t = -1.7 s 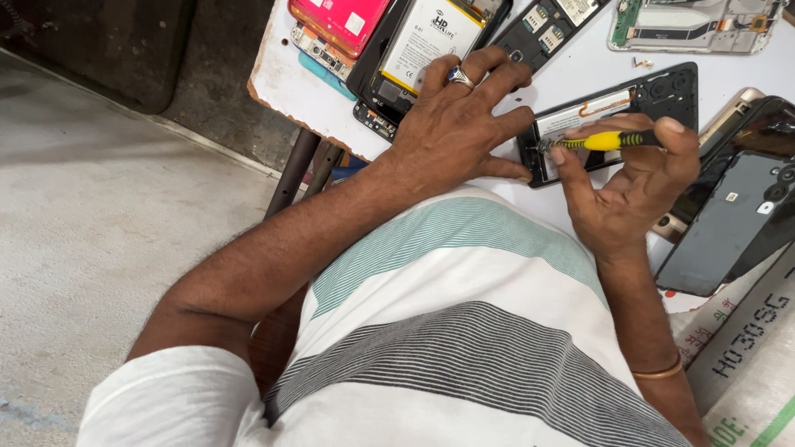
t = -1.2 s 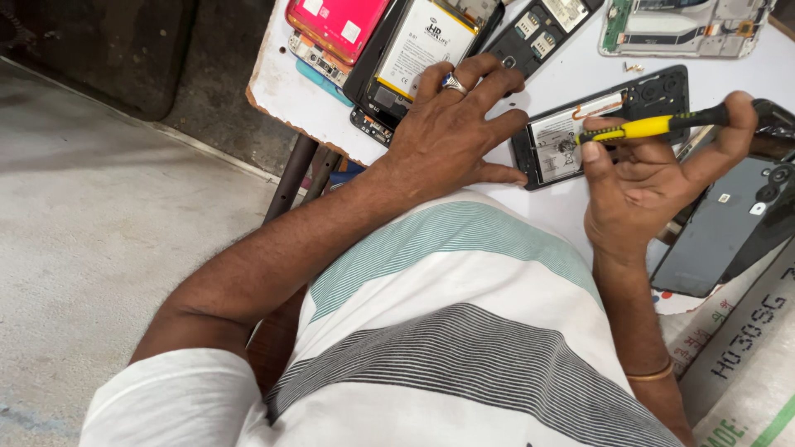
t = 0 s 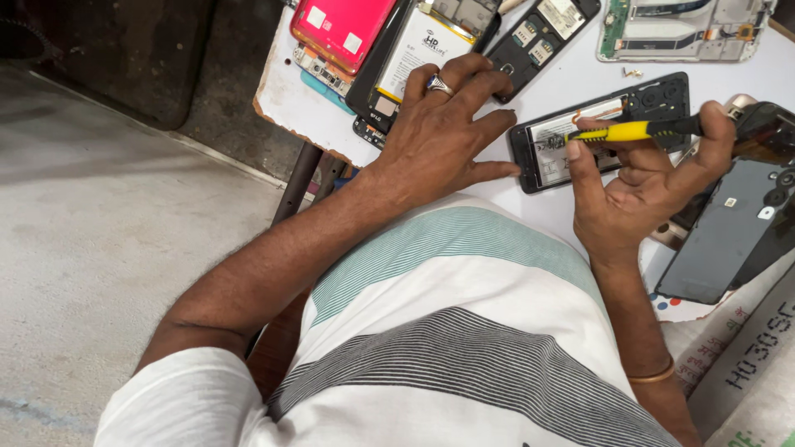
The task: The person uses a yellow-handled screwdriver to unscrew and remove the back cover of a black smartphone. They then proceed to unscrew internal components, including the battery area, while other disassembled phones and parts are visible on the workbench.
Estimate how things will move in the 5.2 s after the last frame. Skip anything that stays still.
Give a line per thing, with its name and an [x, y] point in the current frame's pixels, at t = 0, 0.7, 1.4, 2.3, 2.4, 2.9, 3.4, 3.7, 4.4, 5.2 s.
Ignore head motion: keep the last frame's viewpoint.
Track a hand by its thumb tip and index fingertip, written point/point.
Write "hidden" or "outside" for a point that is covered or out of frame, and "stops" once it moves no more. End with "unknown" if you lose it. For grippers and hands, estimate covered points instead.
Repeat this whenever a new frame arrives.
yellow and black screwdriver: [629, 132] [606, 114] [562, 128] [562, 130] [566, 129] [577, 123] [573, 117] [574, 124] [572, 128] [582, 122]
left hand: [509, 176]/[507, 120] [505, 172]/[505, 135] [504, 171]/[501, 133] [501, 172]/[498, 138] [501, 173]/[497, 138] [502, 171]/[498, 138] [501, 171]/[496, 138] [501, 172]/[493, 137] [500, 174]/[492, 135] [503, 172]/[496, 129]
right hand: [576, 141]/[698, 121] [563, 128]/[672, 99] [533, 133]/[597, 110] [530, 135]/[601, 114] [533, 130]/[606, 110] [537, 132]/[626, 108] [534, 132]/[615, 97] [538, 137]/[624, 102] [543, 142]/[619, 114] [536, 134]/[633, 101]

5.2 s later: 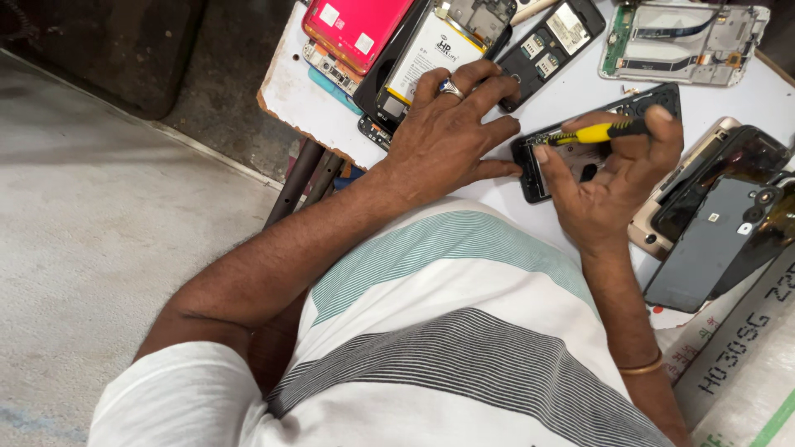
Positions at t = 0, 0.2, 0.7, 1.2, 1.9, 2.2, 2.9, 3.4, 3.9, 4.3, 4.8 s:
yellow and black screwdriver: [595, 133] [606, 126] [634, 126] [627, 123] [611, 130] [591, 136] [589, 127] [588, 132] [589, 133] [599, 127] [601, 129]
right hand: [546, 142]/[648, 115] [556, 137]/[662, 110] [589, 136]/[705, 114] [587, 136]/[698, 114] [579, 142]/[678, 116] [559, 144]/[635, 118] [555, 143]/[638, 102] [556, 145]/[631, 116] [557, 144]/[637, 114] [551, 137]/[650, 109] [563, 143]/[659, 110]

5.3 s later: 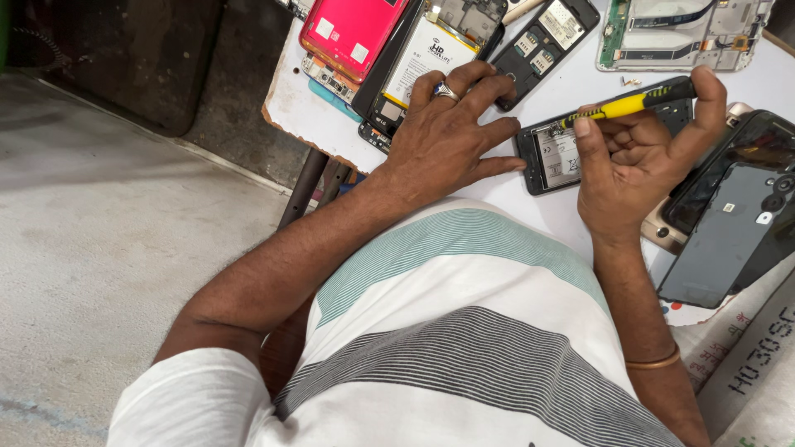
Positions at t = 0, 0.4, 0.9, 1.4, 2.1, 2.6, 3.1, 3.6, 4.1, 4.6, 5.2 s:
yellow and black screwdriver: [625, 106] [623, 106] [623, 106] [621, 106] [564, 122] [572, 127] [581, 124] [579, 118] [635, 108] [618, 107] [619, 105]
right hand: [590, 126]/[692, 95] [586, 127]/[688, 93] [586, 125]/[688, 92] [586, 126]/[684, 94] [548, 134]/[593, 105] [539, 132]/[604, 112] [537, 135]/[621, 100] [550, 135]/[619, 98] [580, 130]/[710, 97] [568, 128]/[685, 90] [570, 123]/[684, 93]

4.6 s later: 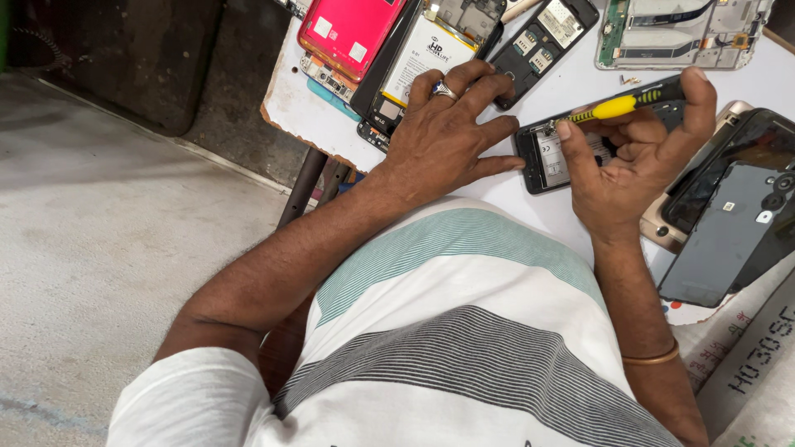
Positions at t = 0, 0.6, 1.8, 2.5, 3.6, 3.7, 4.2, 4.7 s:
yellow and black screwdriver: [616, 107] [617, 106] [588, 114] [618, 109] [630, 101] [648, 103] [658, 116] [635, 146]
left hand: [516, 172]/[507, 129] [516, 173]/[507, 129] [513, 174]/[506, 129] [515, 171]/[506, 128] [515, 173]/[505, 128] [515, 175]/[508, 129] [544, 168]/[535, 152] [555, 181]/[547, 162]
right hand: [566, 129]/[683, 90] [568, 123]/[682, 93] [557, 133]/[635, 87] [576, 127]/[679, 89] [582, 126]/[699, 92] [591, 129]/[719, 97] [605, 138]/[743, 83] [588, 166]/[710, 126]

